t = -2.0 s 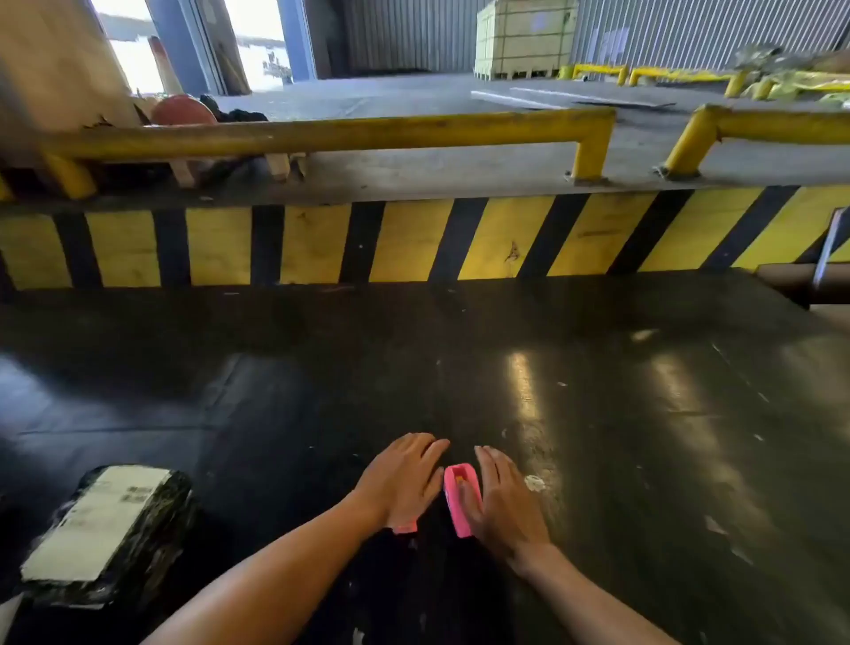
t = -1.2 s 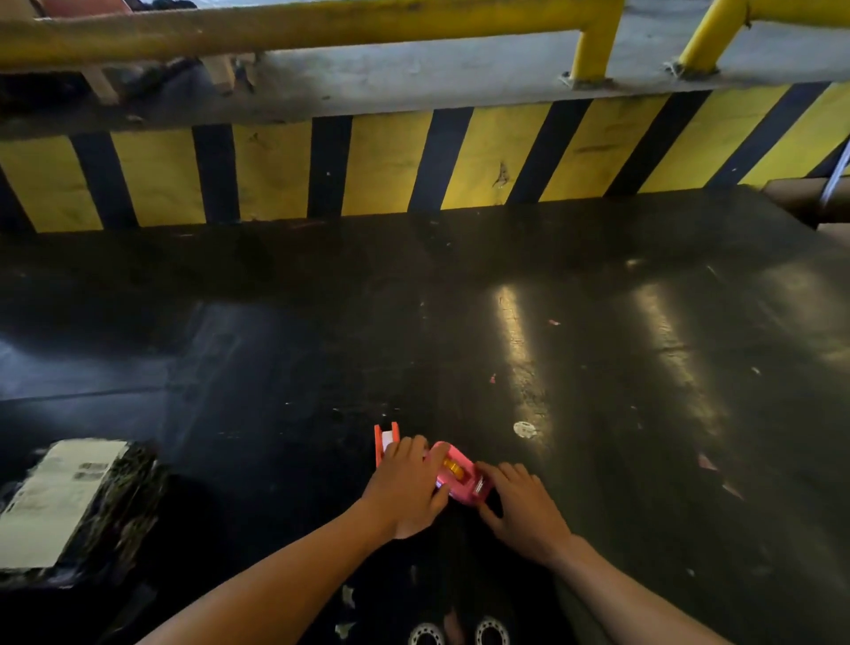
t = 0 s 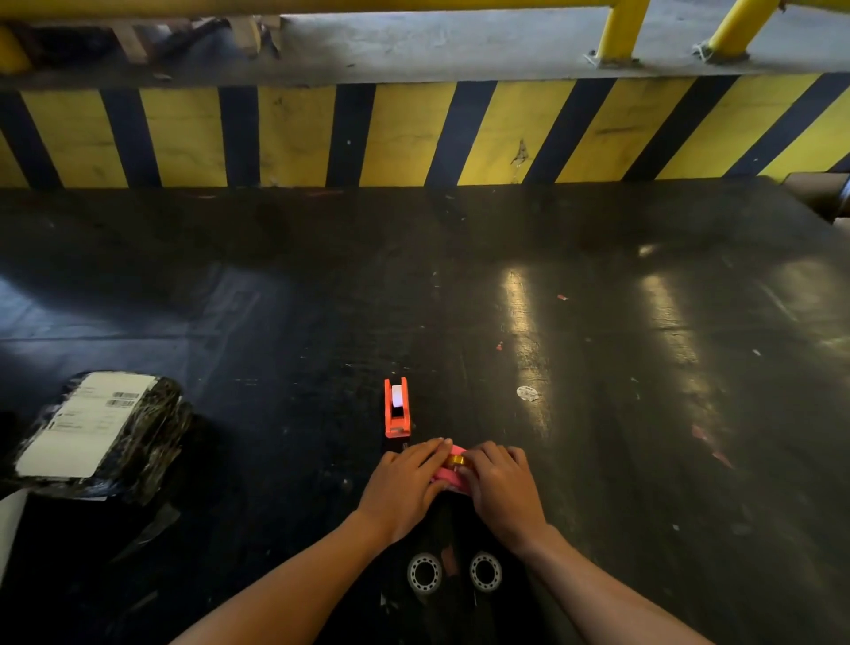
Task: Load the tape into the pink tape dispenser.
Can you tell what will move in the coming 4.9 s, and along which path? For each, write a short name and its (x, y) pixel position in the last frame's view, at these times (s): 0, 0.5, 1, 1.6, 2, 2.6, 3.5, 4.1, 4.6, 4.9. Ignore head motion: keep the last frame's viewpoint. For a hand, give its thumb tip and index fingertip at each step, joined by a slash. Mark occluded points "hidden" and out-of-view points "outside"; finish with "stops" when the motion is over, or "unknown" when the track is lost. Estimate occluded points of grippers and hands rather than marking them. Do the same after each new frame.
pink tape dispenser: (456, 473) (455, 475) (457, 507) stops
yellowish tape roll: (456, 461) (457, 461) (453, 455) (480, 476) (506, 523) stops
clear plastic spool hub: hidden hidden (450, 458) (436, 477) (429, 483) (424, 484) (434, 460) (439, 471) (438, 476) (441, 484)
clear tape roll: (485, 572) (485, 572) (485, 572) (485, 572) (485, 572) (473, 556) (448, 458) (444, 464) (438, 471) (443, 480)
left hand: (446, 474)/(449, 434) (447, 473)/(449, 433) (453, 472)/(448, 436) (459, 485)/(457, 465) (435, 488)/(431, 473) (426, 491)/(425, 465) (436, 470)/(434, 440) (436, 469)/(430, 435) (437, 474)/(436, 454) (442, 481)/(438, 453)
right hand: (461, 469)/(462, 460) (464, 471)/(461, 457) (450, 459)/(454, 455) (481, 471)/(479, 472) (513, 532)/(514, 528) (444, 552)/(464, 540) (450, 475)/(446, 442) (455, 472)/(445, 447) (456, 475)/(445, 457) (456, 479)/(445, 462)

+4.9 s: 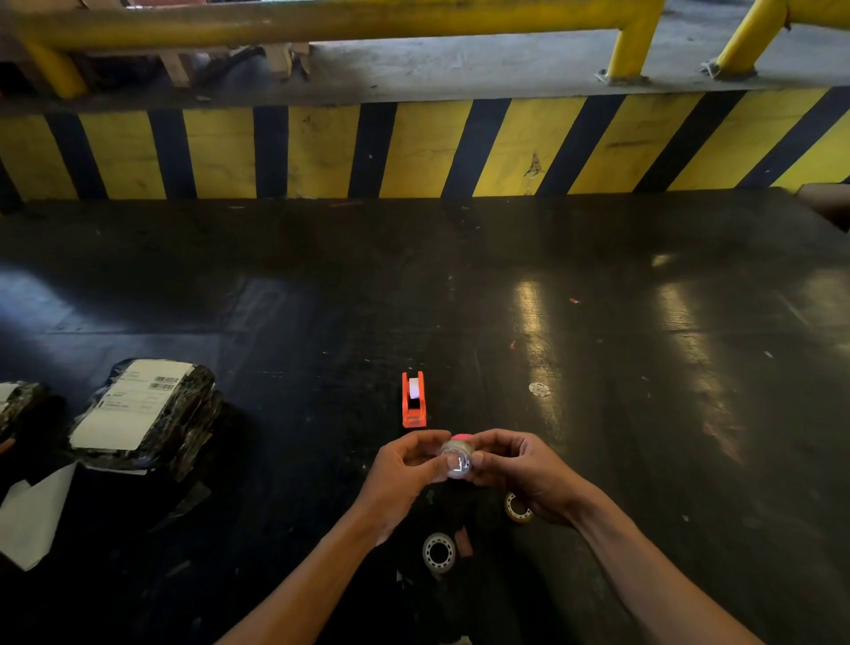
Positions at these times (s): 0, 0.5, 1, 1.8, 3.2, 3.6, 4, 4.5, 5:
pink tape dispenser: (470, 450) (470, 450) (470, 450) (470, 450) (467, 461) (465, 463) (471, 466) stops
clear plastic spool hub: (456, 461) (437, 471) (440, 465) (447, 466) (463, 460) (466, 462) stops
clear tape roll: (457, 459) (437, 468) (442, 462) (447, 463) (464, 459) (463, 460) (464, 460) (472, 463) (472, 463)
left hand: (456, 458)/(452, 434) (449, 483)/(445, 460) (448, 476)/(442, 453) (452, 476)/(450, 453) (463, 475)/(463, 438) (465, 475)/(463, 437) (473, 470)/(475, 451) stops
right hand: (469, 456)/(459, 443) (473, 456)/(467, 452) (469, 461)/(464, 448) (449, 479)/(449, 454) (478, 466)/(470, 466) (468, 474)/(464, 468) (478, 471)/(476, 464) (530, 484)/(518, 473) (523, 496)/(509, 474)

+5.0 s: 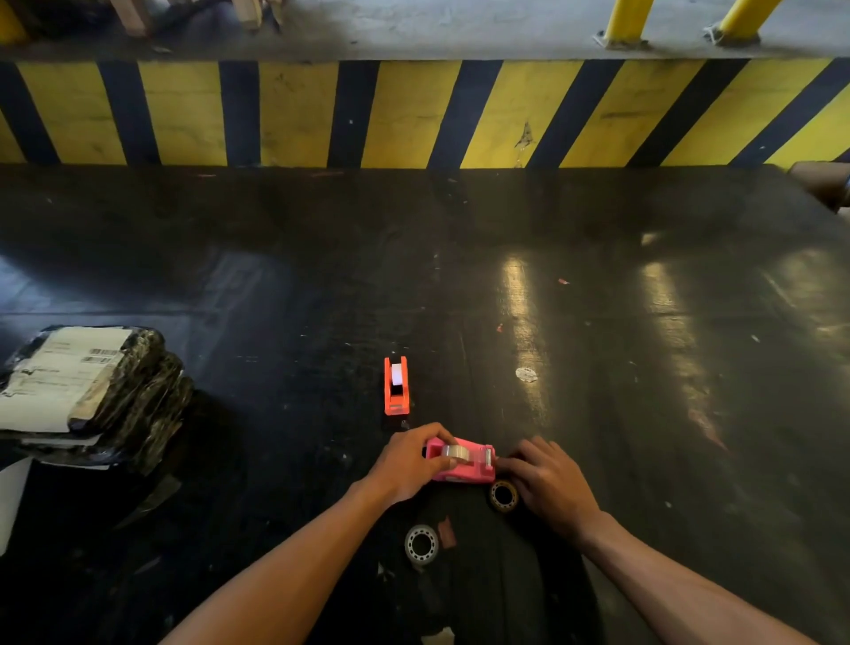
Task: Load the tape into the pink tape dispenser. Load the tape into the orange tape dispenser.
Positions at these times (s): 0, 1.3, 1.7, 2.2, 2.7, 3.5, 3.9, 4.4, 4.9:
pink tape dispenser: (461, 461) (445, 436) (477, 360) (483, 373) stops
orange tape dispenser body: (398, 386) (398, 386) (398, 386) (398, 386) (422, 421) (443, 444) (443, 452) (437, 459) (431, 463)
orange dispenser side plate: (388, 384) (388, 384) (388, 384) (388, 384) (407, 418) (396, 450) (357, 457) (346, 474) (346, 474)
clear tape roll: (457, 452) (451, 429) (483, 356) (484, 363) stops
white tape core: (397, 374) (397, 374) (397, 374) (397, 374) (417, 404) (432, 428) (433, 436) (417, 450) (378, 455)
left hand: (454, 458)/(458, 444) (368, 463)/(352, 424) (373, 455)/(357, 420) (372, 388)/(363, 374) (404, 416)/(406, 412) (397, 441)/(397, 433) (369, 462)/(355, 448) (413, 444)/(410, 434) (376, 454)/(373, 442)
right hand: (509, 485)/(495, 464) (445, 459)/(448, 406) (465, 374)/(485, 344) (401, 380)/(416, 357) (426, 414)/(426, 406) (434, 437)/(438, 422) (440, 449)/(441, 431) (435, 456)/(434, 440) (433, 477)/(430, 452)

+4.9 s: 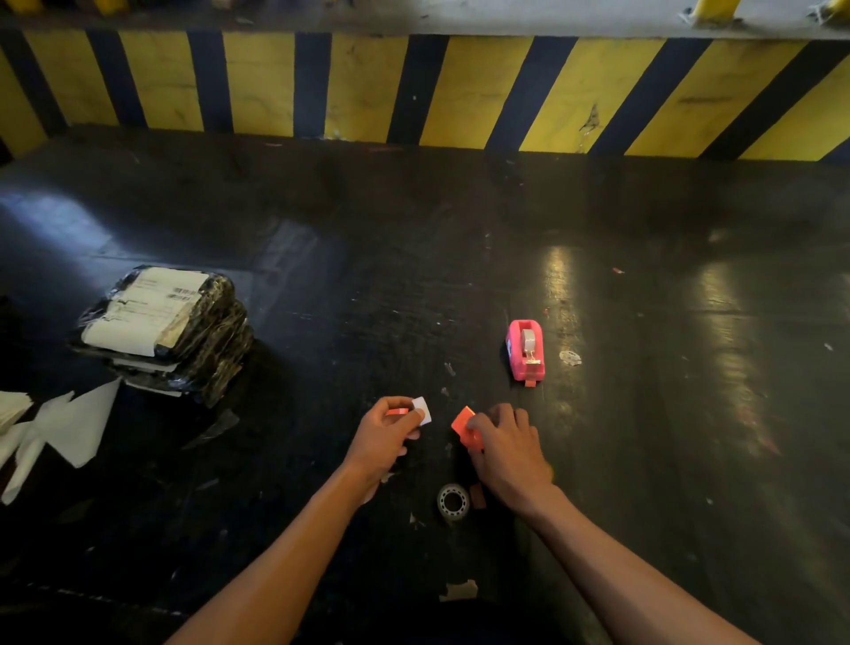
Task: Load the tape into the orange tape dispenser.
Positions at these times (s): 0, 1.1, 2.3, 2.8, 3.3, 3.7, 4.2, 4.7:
orange tape dispenser body: (467, 430) (482, 421) (463, 394) (455, 409) (457, 427) (476, 414) (469, 415) (465, 420)
orange dispenser side plate: (396, 414) (396, 414) hidden hidden hidden (396, 425) (398, 422) (444, 412)
clear tape roll: (453, 501) (451, 491) (430, 386) (439, 392) (451, 405) (479, 389) (472, 391) (469, 401)
white tape core: (421, 411) (426, 446) stops
left hand: (418, 411)/(415, 401) (460, 502)/(464, 470) (430, 384)/(435, 381) (445, 390)/(441, 375) (456, 400)/(453, 386) (400, 409)/(392, 390) (409, 419)/(398, 393) (452, 397)/(449, 380)
right hand: (469, 441)/(468, 418) (477, 420)/(482, 401) (453, 395)/(468, 352) (447, 411)/(457, 368) (452, 423)/(454, 386) (478, 411)/(482, 373) (475, 407)/(476, 377) (465, 411)/(469, 379)

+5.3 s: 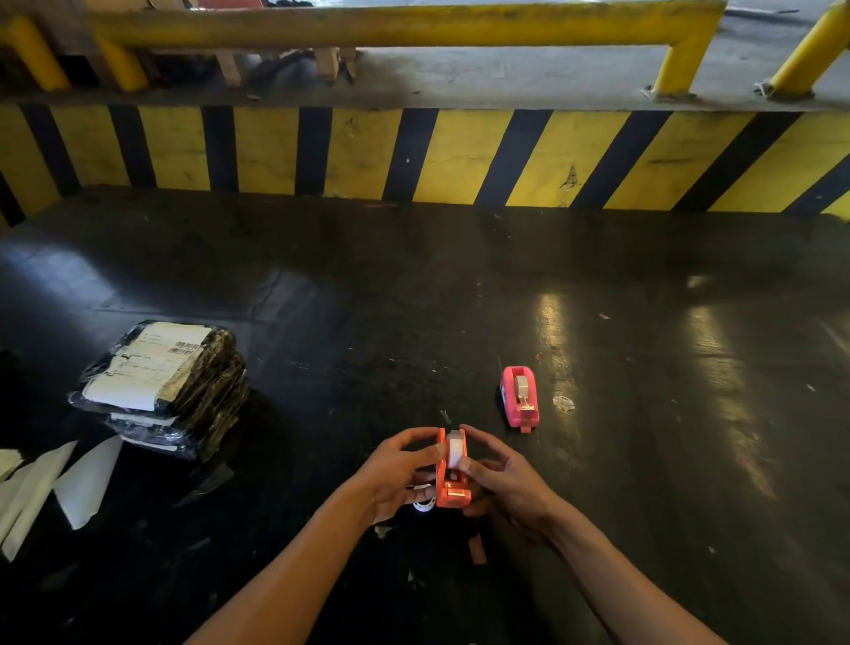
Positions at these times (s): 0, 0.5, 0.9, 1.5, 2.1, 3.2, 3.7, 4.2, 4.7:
orange tape dispenser body: (456, 472) (453, 463) (457, 456) (449, 448) (453, 452) (455, 452) (455, 419) (465, 389) (470, 395)
orange dispenser side plate: (441, 467) (437, 460) (450, 465) (446, 456) (449, 460) (452, 461) (451, 422) (460, 388) (459, 393)
clear tape roll: (456, 450) (446, 442) (448, 440) (446, 443) (447, 445) (467, 382) stops
left hand: (442, 451)/(444, 435) (437, 448)/(432, 434) (442, 462)/(422, 414) (441, 455)/(441, 431) (433, 460)/(437, 429) (409, 467)/(424, 416) (381, 463)/(372, 429) (382, 463)/(374, 430) (429, 497)/(425, 462)
right hand: (455, 459)/(458, 427) (452, 447)/(456, 431) (462, 471)/(466, 435) (452, 436)/(458, 436) (476, 434)/(478, 442) (501, 448)/(493, 428) (454, 433)/(451, 385) (446, 393)/(474, 356) (504, 502)/(522, 465)

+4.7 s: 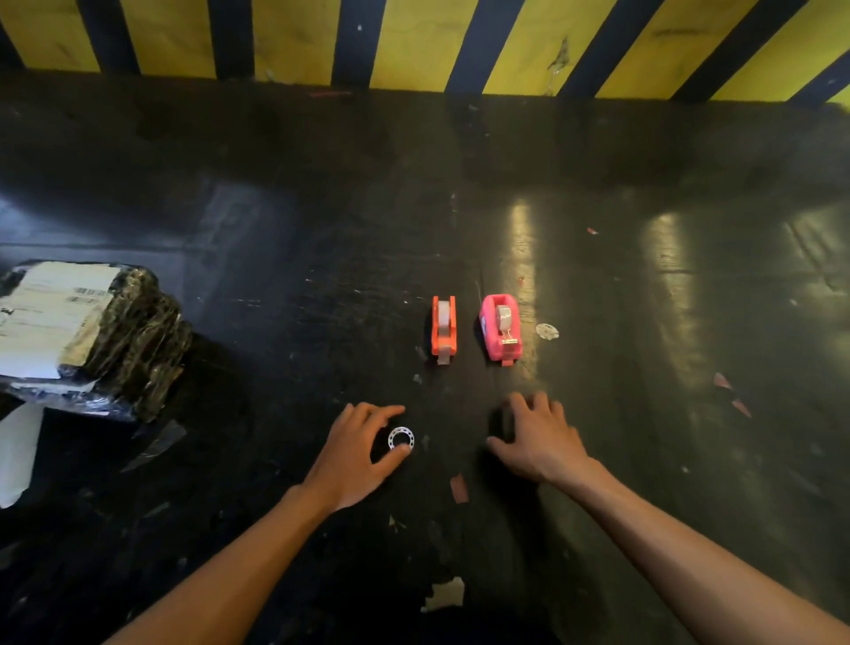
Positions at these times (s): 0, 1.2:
white tape core: (401, 439) (353, 330)
left hand: (407, 444)/(401, 405) (355, 344)/(352, 311)
right hand: (486, 441)/(504, 401) (395, 347)/(382, 307)

